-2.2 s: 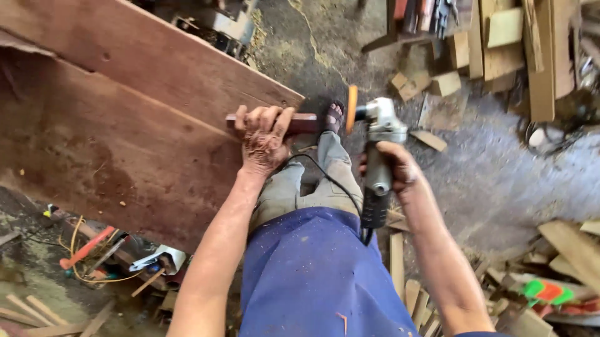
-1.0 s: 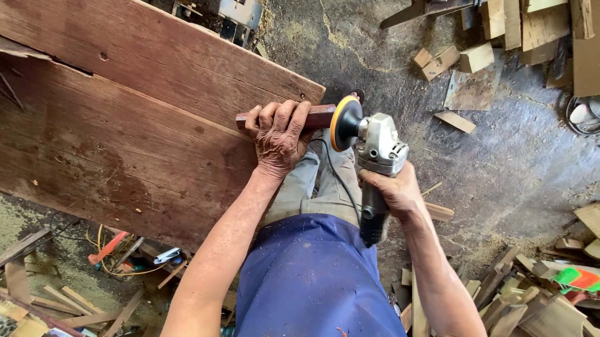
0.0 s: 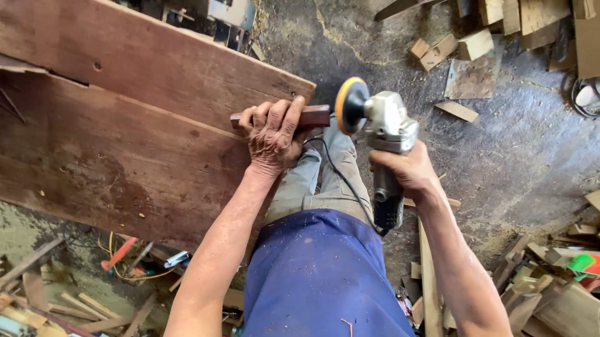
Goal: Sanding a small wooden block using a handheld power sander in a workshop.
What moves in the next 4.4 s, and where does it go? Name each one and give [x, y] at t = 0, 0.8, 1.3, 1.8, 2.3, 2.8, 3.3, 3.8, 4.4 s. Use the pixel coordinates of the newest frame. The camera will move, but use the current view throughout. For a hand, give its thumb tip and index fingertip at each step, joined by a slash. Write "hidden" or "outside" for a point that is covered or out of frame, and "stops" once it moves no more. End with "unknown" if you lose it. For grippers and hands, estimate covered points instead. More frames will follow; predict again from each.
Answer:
small reddish-brown wooden block: [306, 117] [305, 102] [303, 104] [286, 129] [263, 152] [254, 167] [259, 160] [259, 159] [251, 166]
handheld power sander with orange disc: [387, 137] [374, 142] [375, 133] [423, 168] [364, 181] [297, 184] [312, 174] [321, 167] [294, 188]
left hand: [314, 125]/[303, 99] [313, 104]/[302, 83] [310, 105]/[300, 84] [272, 146]/[258, 126] [252, 178]/[239, 164] [251, 184]/[240, 168] stops
right hand: [362, 154]/[375, 148] [352, 159]/[360, 154] [352, 152]/[363, 144] [396, 185]/[410, 177] [343, 208]/[361, 190] [292, 215]/[321, 192] [302, 208]/[330, 186] [313, 202]/[339, 182] [295, 216]/[322, 195]

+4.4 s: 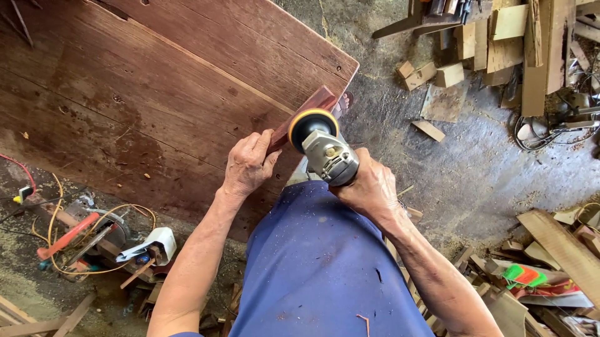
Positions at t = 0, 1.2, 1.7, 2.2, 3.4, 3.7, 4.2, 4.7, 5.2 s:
small reddish-brown wooden block: [283, 132] [292, 122] [290, 126] [280, 136] [286, 119] [282, 116] [274, 126] stops
handheld power sander with orange disc: [328, 155] [359, 131] [348, 141] [324, 157] [387, 137] [351, 145] [326, 150] [328, 141] [323, 148]
left hand: [279, 151]/[271, 132] [278, 149]/[270, 131] [279, 148]/[271, 130] [279, 149]/[271, 130] [272, 148]/[266, 126] stops
right hand: [328, 182]/[353, 166] [346, 166]/[373, 148] [343, 176]/[366, 156] [326, 185]/[349, 167] [364, 165]/[389, 146] [341, 179]/[365, 157] [318, 181]/[344, 157] stops

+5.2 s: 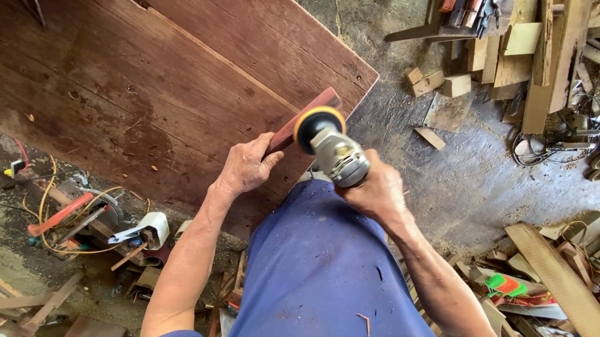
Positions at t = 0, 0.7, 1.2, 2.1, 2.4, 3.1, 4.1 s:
handheld power sander with orange disc: [337, 156] [340, 161] [343, 155] [349, 153] [361, 141] [329, 158] [372, 141]
right hand: [332, 186]/[357, 166] [331, 192]/[354, 169] [337, 185]/[363, 167] [337, 187]/[363, 164] [350, 174]/[374, 153] [328, 187]/[354, 169] [355, 174]/[382, 155]

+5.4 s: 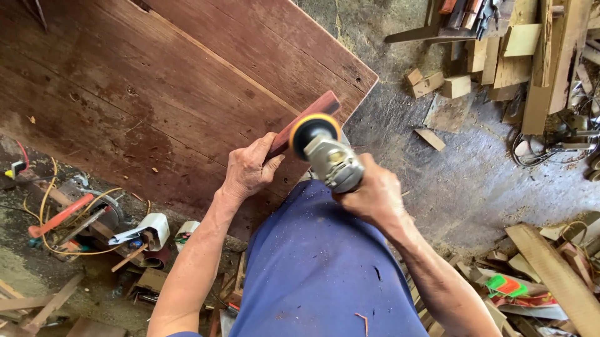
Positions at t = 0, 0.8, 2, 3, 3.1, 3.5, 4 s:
small reddish-brown wooden block: [286, 135] [287, 127] [275, 130] [281, 123] [279, 123] [277, 124] [273, 126]
handheld power sander with orange disc: [333, 162] [432, 137] [325, 151] [349, 128] [345, 127] [341, 108] [329, 112]
left hand: [282, 156]/[277, 137] [274, 156]/[271, 134] [270, 150]/[265, 128] stops
right hand: [330, 195]/[354, 171] [400, 161]/[420, 149] [322, 182]/[349, 163] [337, 164]/[364, 142] [336, 162]/[363, 140] [327, 144]/[356, 121] [318, 148]/[348, 127]

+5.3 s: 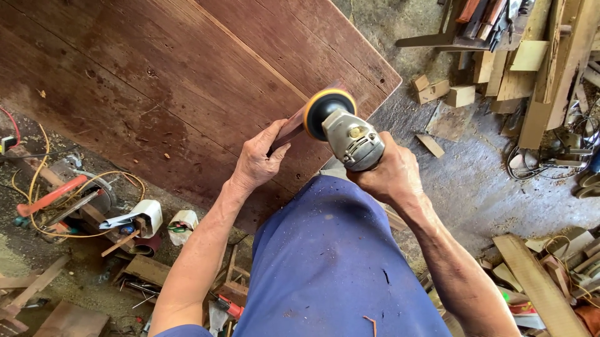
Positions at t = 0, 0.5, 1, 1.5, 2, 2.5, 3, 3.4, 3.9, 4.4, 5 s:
small reddish-brown wooden block: [294, 124] [296, 120] [301, 119] [290, 127] [300, 117] [291, 126] [306, 119] [303, 121] [291, 129] [305, 124] [299, 116]
handheld power sander with orange disc: [350, 138] [360, 136] [374, 125] [340, 147] [374, 126] [343, 141] [419, 119] [360, 144] [342, 148] [437, 132] [396, 154]
right hand: [346, 172]/[372, 153] [351, 169]/[378, 149] [360, 158]/[385, 137] [340, 180]/[365, 158] [359, 159]/[385, 140] [339, 176]/[366, 154] [387, 153]/[405, 141] [349, 180]/[376, 159] [337, 179]/[363, 161] [410, 161]/[426, 151] [378, 183]/[397, 165]

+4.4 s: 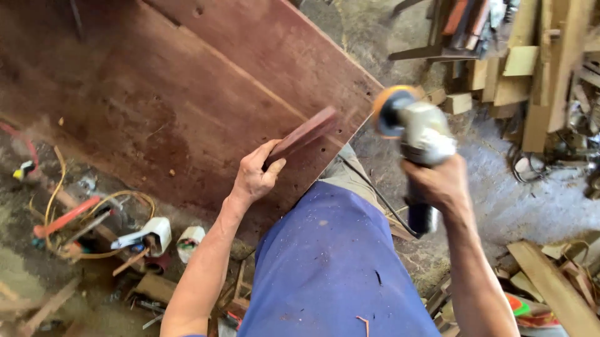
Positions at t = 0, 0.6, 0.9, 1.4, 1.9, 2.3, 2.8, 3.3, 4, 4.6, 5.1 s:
small reddish-brown wooden block: [298, 137] [293, 130] [293, 129] [290, 135] [290, 135] [292, 134] [284, 142] [282, 144] [294, 135] [291, 139] [327, 111]
handheld power sander with orange disc: [423, 139] [386, 160] [356, 157] [345, 145] [341, 157] [341, 158] [330, 163] [327, 166] [358, 150] [439, 156] [445, 180]
left hand: [283, 158]/[281, 143] [282, 159]/[275, 139] [282, 157]/[275, 138] [281, 158]/[275, 139] [280, 157]/[274, 140] [281, 159]/[275, 141] [283, 159]/[278, 141] [283, 159]/[278, 141] [281, 159]/[277, 142] [275, 165]/[267, 151] [328, 116]/[329, 99]
right hand: [399, 166]/[414, 157] [369, 189]/[388, 171] [341, 188]/[365, 164] [335, 175]/[361, 158] [334, 187]/[357, 168] [335, 187]/[358, 170] [328, 189]/[351, 172] [328, 192]/[349, 176] [348, 180]/[371, 164] [408, 179]/[425, 169] [423, 193]/[430, 189]

